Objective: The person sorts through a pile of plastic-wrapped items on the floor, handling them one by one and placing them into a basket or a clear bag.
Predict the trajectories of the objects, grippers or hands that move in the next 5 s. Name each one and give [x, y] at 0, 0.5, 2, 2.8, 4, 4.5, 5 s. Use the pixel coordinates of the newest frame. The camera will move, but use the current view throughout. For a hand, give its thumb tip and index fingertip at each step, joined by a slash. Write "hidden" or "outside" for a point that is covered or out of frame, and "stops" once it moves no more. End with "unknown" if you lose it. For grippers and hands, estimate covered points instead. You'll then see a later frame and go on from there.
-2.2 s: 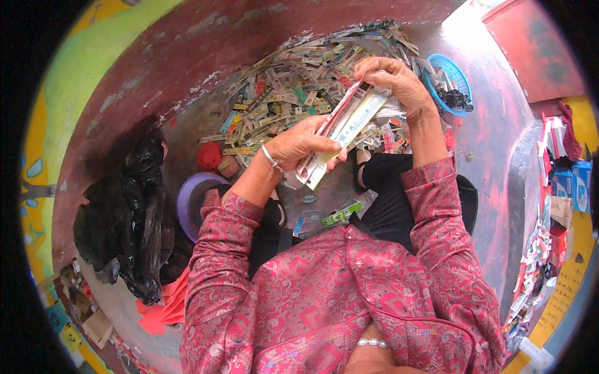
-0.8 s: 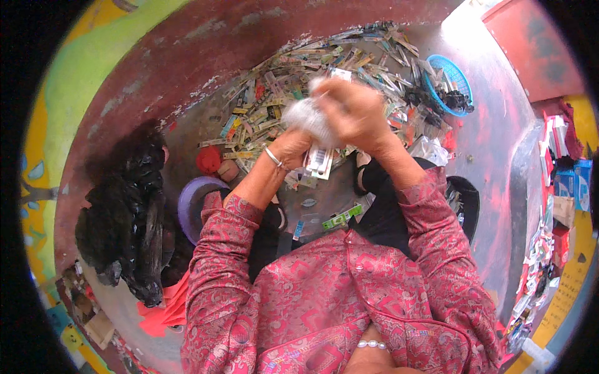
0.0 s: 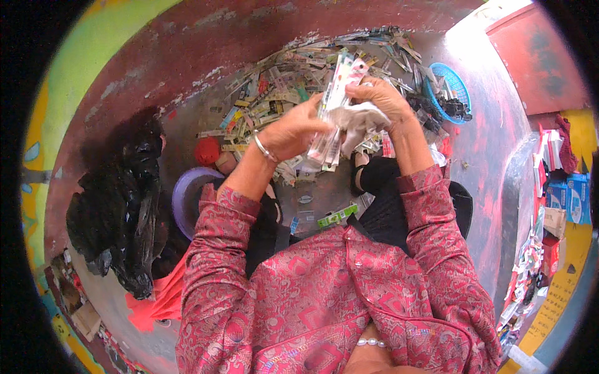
bundle of white and pink refill packets: [335, 108] [325, 110] [328, 100] [310, 109] [286, 106] [308, 95] [317, 128]
grey-white cloth rag: [358, 122] [366, 106] [350, 165] [357, 166] [359, 134] [346, 164] hidden
left hand: [333, 120]/[340, 95] [337, 125]/[344, 113] [316, 92]/[333, 93] [308, 76]/[320, 74] [275, 65]/[289, 63] [320, 95]/[328, 86] [329, 134]/[330, 128]
right hand: [347, 87]/[345, 90] [372, 66]/[372, 70] [321, 129]/[318, 125] [338, 125]/[343, 119] [346, 90]/[339, 107] [313, 128]/[313, 139] [317, 72]/[319, 69]

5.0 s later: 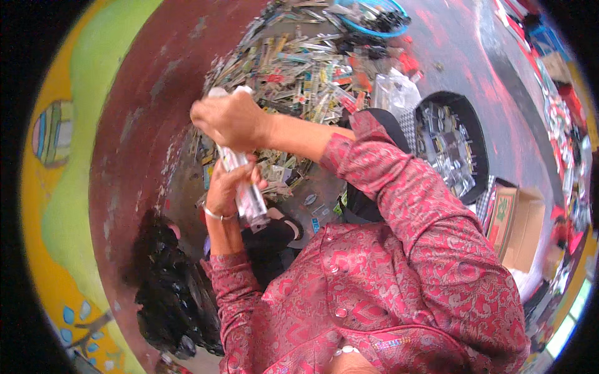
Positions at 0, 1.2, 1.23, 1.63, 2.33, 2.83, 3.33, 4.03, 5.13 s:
bundle of white and pink refill packets: [240, 166] [195, 170] [196, 169] [255, 107] [417, 96] [379, 108] [388, 141] [443, 102] [375, 107]
grey-white cloth rag: hidden [278, 78] [279, 84] hidden hidden [300, 103] stops
clear plastic bag of packets: [390, 93] [390, 93] [390, 93] [390, 93] [390, 93] [390, 93] [391, 108] [385, 114] [380, 108]
left hand: [250, 164]/[253, 155] [185, 155]/[191, 146] [186, 155]/[193, 148] [260, 102]/[269, 106] [352, 83]/[355, 86] [368, 82]/[375, 82] [387, 116]/[386, 112] [375, 98]/[392, 92] [370, 90]/[382, 84]
right hand: [202, 125]/[204, 119] [275, 61]/[260, 60] [277, 66]/[264, 64] [289, 95]/[285, 97] [408, 88]/[405, 90] [382, 115]/[382, 114] [363, 132]/[362, 131] [429, 92]/[424, 94] [374, 118]/[384, 109]

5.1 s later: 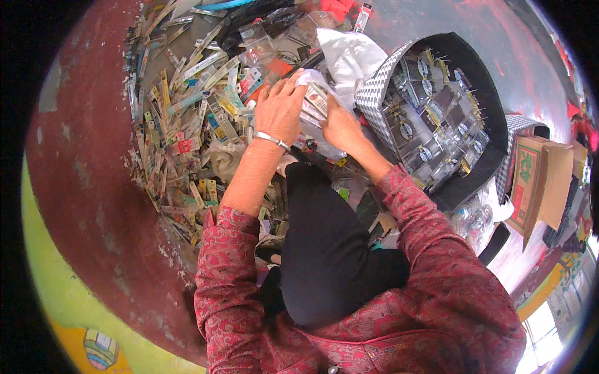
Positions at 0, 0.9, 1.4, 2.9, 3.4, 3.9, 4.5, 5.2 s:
clear plastic bag of packets: [320, 117] [340, 127] [324, 142] hidden hidden hidden hidden hidden
left hand: [290, 105]/[304, 83] [328, 133]/[341, 114] [200, 288]/[198, 270] [193, 340]/[187, 329] [193, 339]/[187, 329] [195, 341]/[188, 330] [193, 340]/[185, 326] [189, 335]/[180, 323]
right hand: [321, 124]/[330, 100] [352, 162]/[340, 153] [339, 161]/[338, 143] [221, 221]/[216, 215] [262, 231]/[250, 223] [227, 216]/[229, 211] [261, 225]/[259, 219] [208, 191]/[205, 180]

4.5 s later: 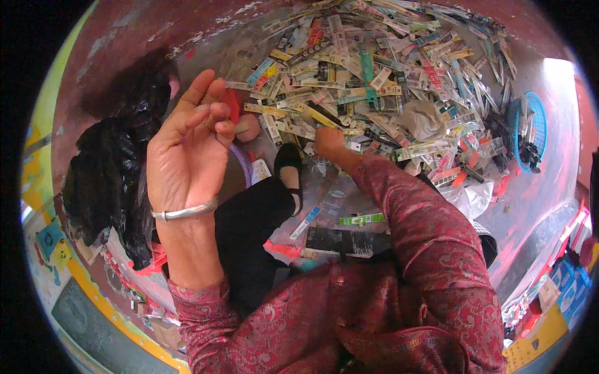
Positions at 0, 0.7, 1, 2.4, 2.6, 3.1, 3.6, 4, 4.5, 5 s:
bundle of refill packets with a teal one: hidden hidden hidden hidden [369, 62] [406, 74] [413, 81] [421, 86] [387, 84] [406, 65]
left hand: [196, 108]/[209, 71] [228, 96]/[243, 63] [242, 96]/[255, 65] [249, 82]/[257, 57] [259, 83]/[268, 59] [266, 83]/[274, 59] [267, 88]/[275, 62] [268, 86]/[277, 63] [284, 86]/[289, 62] [279, 89]/[283, 66]
right hand: [317, 141]/[323, 136] [372, 85]/[379, 79] [410, 69]/[416, 65] [379, 66]/[385, 65] [368, 79]/[374, 77] [400, 84]/[401, 81] [404, 94]/[408, 84] [409, 89]/[413, 81] [393, 87]/[387, 73] [406, 83]/[405, 72]

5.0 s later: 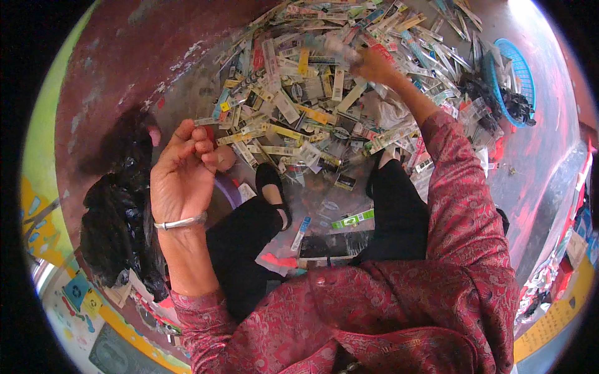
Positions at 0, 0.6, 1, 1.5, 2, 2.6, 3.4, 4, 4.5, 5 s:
bundle of refill packets with a teal one: [351, 54] [357, 105] [343, 76] [376, 54] [368, 101] [400, 55] [331, 38] outside [282, 124] [151, 141]
left hand: [188, 144]/[189, 121] [196, 144]/[201, 121] [201, 138]/[204, 115] [205, 136]/[209, 113] [209, 136]/[214, 112] [218, 131]/[223, 108] [283, 122]/[340, 116] [227, 134]/[293, 96] [339, 162]/[347, 123] [180, 191]/[243, 119]
right hand: [356, 73]/[353, 62] [360, 112]/[355, 102] [343, 84]/[342, 77] [367, 74]/[365, 65] [362, 110]/[366, 105] [389, 66]/[392, 69] [302, 44]/[283, 49] [240, 156]/[243, 118] [296, 240]/[302, 157] [214, 227]/[249, 186]

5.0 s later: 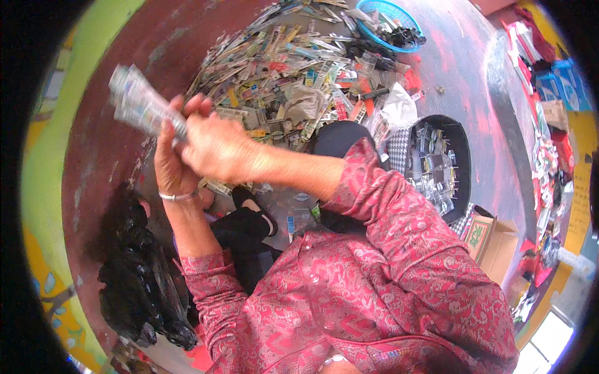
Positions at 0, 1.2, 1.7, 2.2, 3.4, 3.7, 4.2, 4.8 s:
grey-white cloth rag: [304, 103] [298, 68] [281, 50] [261, 32] [269, 35] [187, 113] [234, 52] [254, 65]
bundle of refill packets with a teal one: [154, 110] [225, 124] [240, 111] [210, 110] [228, 116] [205, 137] [214, 130] [216, 124]
left hand: [166, 119]/[186, 100] [236, 122]/[239, 107] [270, 130]/[267, 125] [239, 125]/[229, 100] [244, 135]/[253, 128] [215, 155]/[218, 123] [224, 144]/[225, 119] [224, 153]/[229, 124]
right hand: [182, 150]/[198, 137] [295, 52]/[292, 49] [192, 102]/[192, 78] [257, 6]/[241, 20] outside [210, 126]/[185, 120] [247, 28]/[238, 23] [260, 21]/[237, 33]

